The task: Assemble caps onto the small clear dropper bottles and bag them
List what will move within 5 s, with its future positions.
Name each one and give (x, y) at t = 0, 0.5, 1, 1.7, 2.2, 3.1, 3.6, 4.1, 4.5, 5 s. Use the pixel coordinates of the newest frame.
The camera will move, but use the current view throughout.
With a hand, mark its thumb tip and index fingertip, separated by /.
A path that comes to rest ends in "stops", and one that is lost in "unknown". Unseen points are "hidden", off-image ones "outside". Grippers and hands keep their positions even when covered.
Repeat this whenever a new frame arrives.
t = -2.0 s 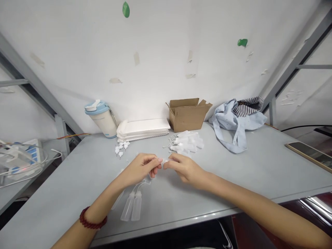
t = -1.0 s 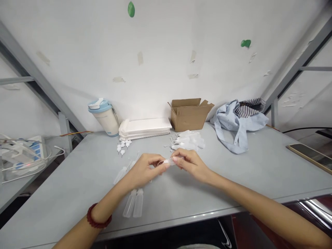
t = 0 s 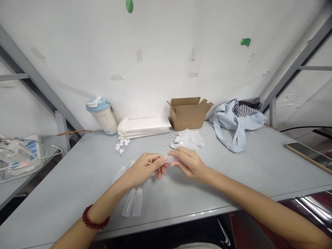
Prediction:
clear dropper bottle: (172, 159) (172, 159) (172, 159) (174, 165) (173, 160) (191, 135) (183, 146) (183, 148) (183, 148) hidden
clear dropper bottle: hidden hidden hidden hidden hidden (151, 167) (151, 167) (151, 167) (161, 170) (164, 170)
small white cap: (166, 160) (165, 160) (164, 161) (170, 168) (168, 163) (184, 133) (174, 146) hidden hidden hidden
small white cap: hidden hidden hidden hidden hidden hidden hidden (136, 147) (141, 145) (143, 147)
left hand: (168, 158)/(165, 172) (164, 158)/(161, 168) (169, 161)/(165, 175) (171, 171)/(162, 179) (172, 167)/(167, 172) (121, 140)/(123, 141) (123, 151)/(120, 155) (138, 146)/(136, 148) (142, 145)/(140, 147) (145, 147)/(142, 148)
right hand: (173, 162)/(169, 157) (172, 160)/(170, 161) (174, 163)/(169, 156) (170, 157)/(182, 164) (174, 155)/(174, 160) (188, 133)/(186, 130) (177, 148)/(173, 145) (159, 190)/(148, 176) (159, 177)/(158, 168) (164, 174)/(159, 168)

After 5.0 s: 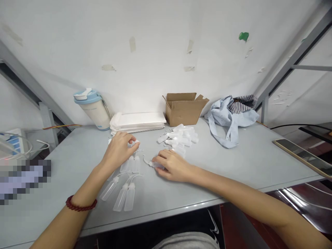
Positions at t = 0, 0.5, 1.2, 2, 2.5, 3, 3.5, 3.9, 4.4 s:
clear dropper bottle: (158, 165) (166, 155) (163, 158) stops
small white cap: (137, 142) (150, 163) (154, 155) (154, 154) (156, 157) stops
left hand: (138, 142)/(136, 143) (153, 164)/(149, 165) (157, 156)/(158, 158) (158, 155)/(157, 162) (157, 157)/(155, 167) (159, 158)/(162, 163) (159, 159)/(162, 160) (160, 158)/(158, 164) (162, 159)/(160, 167)
right hand: (157, 170)/(153, 163) (163, 157)/(161, 155) (160, 157)/(158, 159) (161, 154)/(161, 151) (160, 155)/(161, 152) (161, 152)/(161, 153) stops

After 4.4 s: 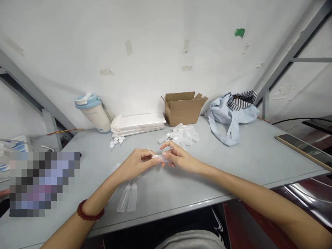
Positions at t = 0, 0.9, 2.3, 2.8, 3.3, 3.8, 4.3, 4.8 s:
clear dropper bottle: (164, 159) (163, 156) (163, 158) (163, 155) (166, 152) (169, 157) (175, 135) (176, 140)
small white cap: (157, 158) (156, 156) (156, 157) (155, 155) (158, 153) (164, 159) (169, 132) hidden
left hand: (162, 159)/(161, 167) (161, 159)/(157, 166) (158, 153)/(150, 168) (155, 148)/(155, 161) (160, 154)/(156, 165) (164, 163)/(161, 167) (119, 138)/(119, 140) (123, 141)/(121, 142)
right hand: (161, 152)/(162, 151) (163, 150)/(166, 156) (162, 157)/(162, 164) (164, 158)/(161, 152) (166, 152)/(163, 154) (165, 152)/(177, 155) (173, 137)/(171, 134) (173, 140)/(172, 140)

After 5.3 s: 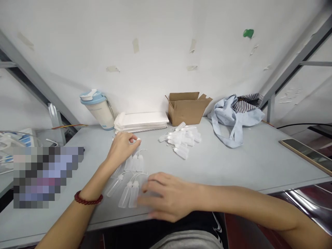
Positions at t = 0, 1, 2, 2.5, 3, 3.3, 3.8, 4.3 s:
clear dropper bottle: (134, 195) (155, 188) (162, 171) (167, 153) (166, 156) stops
small white cap: (139, 140) (143, 142) (144, 141) (155, 159) (158, 156) stops
left hand: (139, 139)/(137, 142) (142, 143)/(141, 145) (147, 141)/(144, 144) (157, 160)/(154, 161) (161, 156)/(159, 160) (162, 158)/(162, 159) (161, 152)/(159, 160) (163, 156)/(165, 160)
right hand: (149, 215)/(139, 199) (153, 191)/(151, 188) (157, 175)/(155, 170) (163, 151)/(163, 156) (161, 153)/(161, 154) (162, 152)/(163, 155) (162, 150)/(163, 152) (163, 149)/(163, 152)

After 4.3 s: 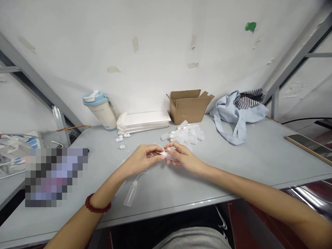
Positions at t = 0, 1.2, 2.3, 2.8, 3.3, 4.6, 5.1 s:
clear dropper bottle: (169, 154) (167, 151) (168, 152) (169, 152) (169, 151) (185, 133) hidden
small white cap: (164, 154) (161, 149) (163, 151) (164, 151) (165, 150) (180, 128) hidden
small white cap: (122, 147) (122, 147) (122, 147) (122, 147) (122, 147) (125, 148) (137, 139)
left hand: (166, 155)/(168, 159) (164, 148)/(160, 157) (165, 150)/(160, 162) (166, 151)/(161, 162) (165, 149)/(159, 163) (125, 150)/(125, 150) (139, 142)/(138, 141)
right hand: (167, 148)/(166, 151) (167, 148)/(171, 157) (167, 153)/(164, 153) (169, 150)/(170, 155) (168, 152)/(169, 154) (184, 133)/(180, 131) (154, 152)/(157, 151)

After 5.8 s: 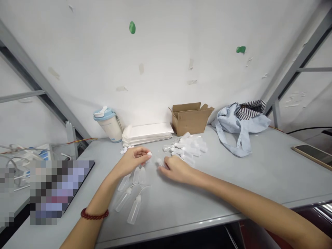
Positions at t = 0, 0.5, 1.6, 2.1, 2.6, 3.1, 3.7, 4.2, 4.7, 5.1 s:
clear dropper bottle: (163, 165) (164, 157) (166, 158) (165, 160) (165, 158) (164, 158) (165, 157) (165, 157) (167, 157) (171, 157)
small white cap: (149, 154) (155, 153) (160, 155) (160, 158) (160, 156) (160, 156) (159, 157) (159, 156) (160, 157) (167, 158)
left hand: (153, 155)/(152, 156) (156, 154)/(157, 152) (160, 154)/(159, 159) (160, 154)/(159, 159) (159, 155)/(159, 161) (161, 156)/(159, 164) (162, 156)/(160, 163) (161, 155)/(157, 165) (158, 152)/(161, 165) (167, 160)/(166, 169)
right hand: (160, 167)/(167, 171) (162, 157)/(166, 165) (164, 153)/(169, 165) (163, 153)/(167, 165) (163, 154)/(167, 165) (164, 152)/(166, 165) (164, 151)/(171, 159) (164, 156)/(166, 159) (167, 153)/(167, 157) (172, 146)/(174, 158)

